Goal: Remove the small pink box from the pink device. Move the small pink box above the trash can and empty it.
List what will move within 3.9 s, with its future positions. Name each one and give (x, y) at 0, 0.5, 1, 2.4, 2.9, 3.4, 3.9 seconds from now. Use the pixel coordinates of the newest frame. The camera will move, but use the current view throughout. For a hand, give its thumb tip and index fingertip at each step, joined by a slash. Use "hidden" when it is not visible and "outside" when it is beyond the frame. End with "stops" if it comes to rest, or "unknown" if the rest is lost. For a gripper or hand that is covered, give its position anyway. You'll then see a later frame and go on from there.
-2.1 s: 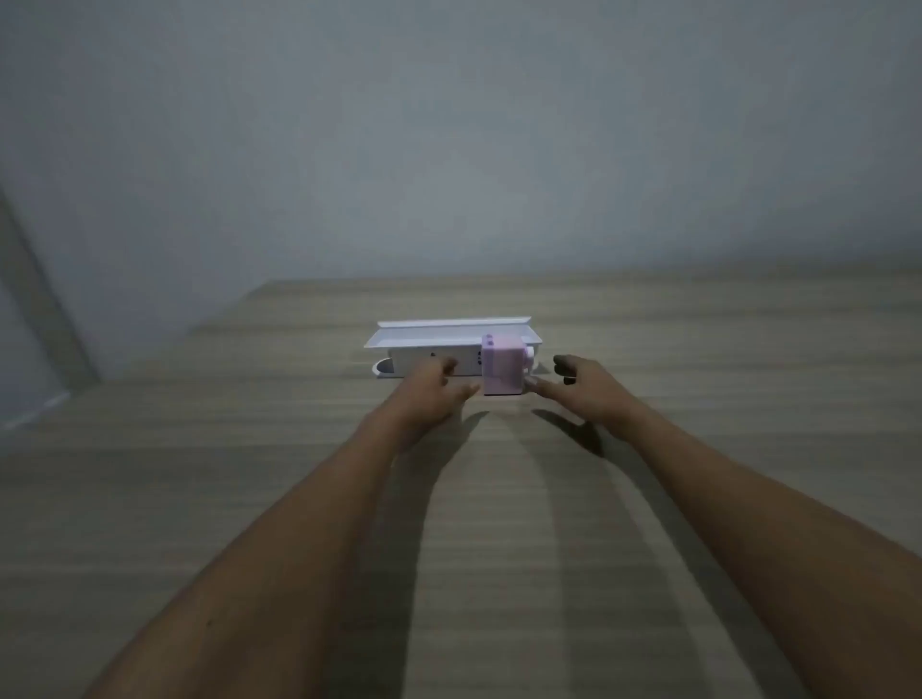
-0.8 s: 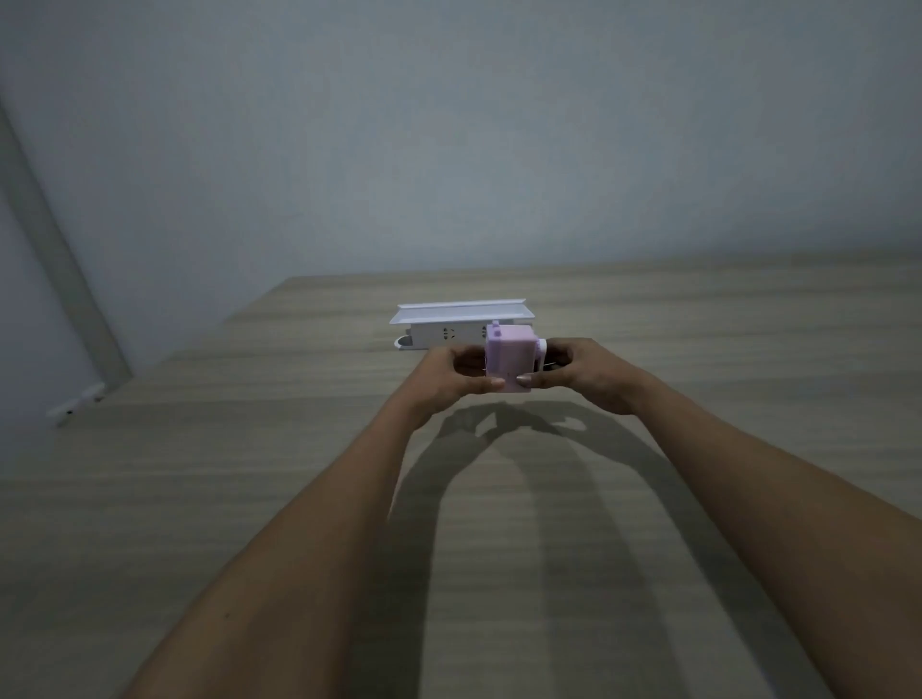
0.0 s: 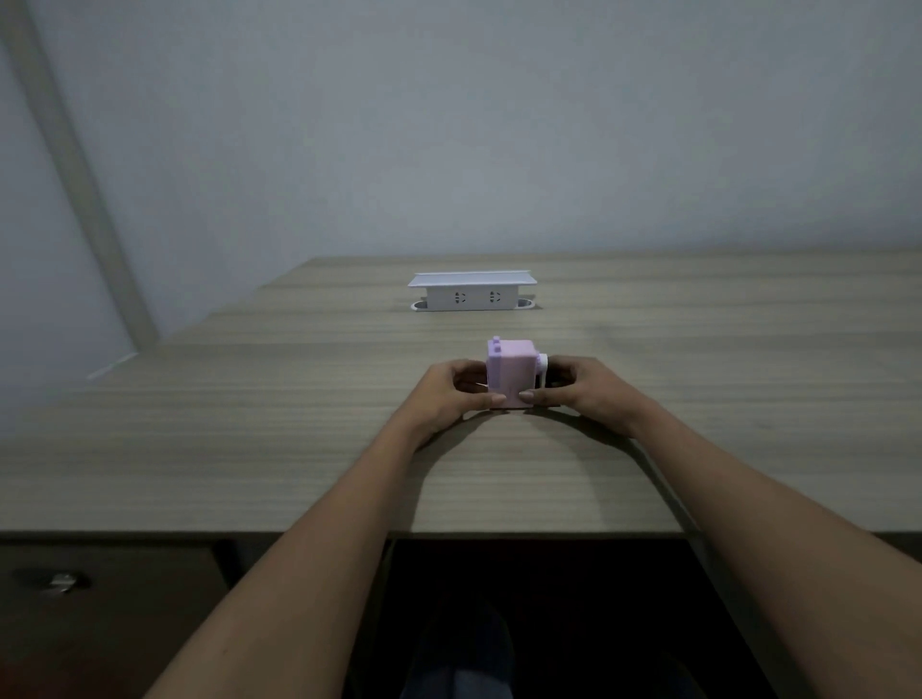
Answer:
small pink shavings box: hidden (483, 387) (438, 372) outside outside outside outside
left hand: (497, 406)/(492, 374) (480, 406)/(473, 378) (428, 390)/(420, 361) outside outside outside outside
right hand: (526, 400)/(523, 374) (525, 399)/(522, 375) (536, 372)/(541, 347) outside outside outside outside

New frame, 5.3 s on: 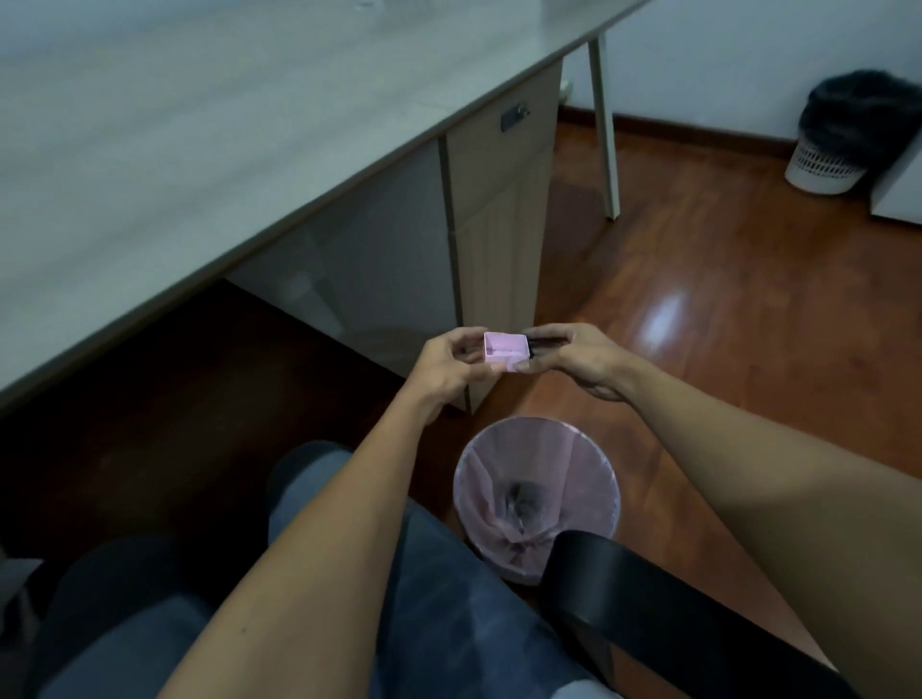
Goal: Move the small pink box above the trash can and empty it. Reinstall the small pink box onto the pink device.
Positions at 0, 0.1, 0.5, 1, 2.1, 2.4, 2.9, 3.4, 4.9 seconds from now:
small pink shavings box: (506, 350) (504, 329) (491, 213) (234, 54) outside outside outside outside hidden
left hand: (496, 377)/(486, 340) (496, 354)/(484, 317) (488, 235)/(465, 193) (213, 78)/(188, 35) outside outside outside outside outside
right hand: (523, 381)/(520, 346) (522, 360)/(517, 322) (516, 244)/(507, 198) (284, 98)/(263, 42) outside outside outside outside outside

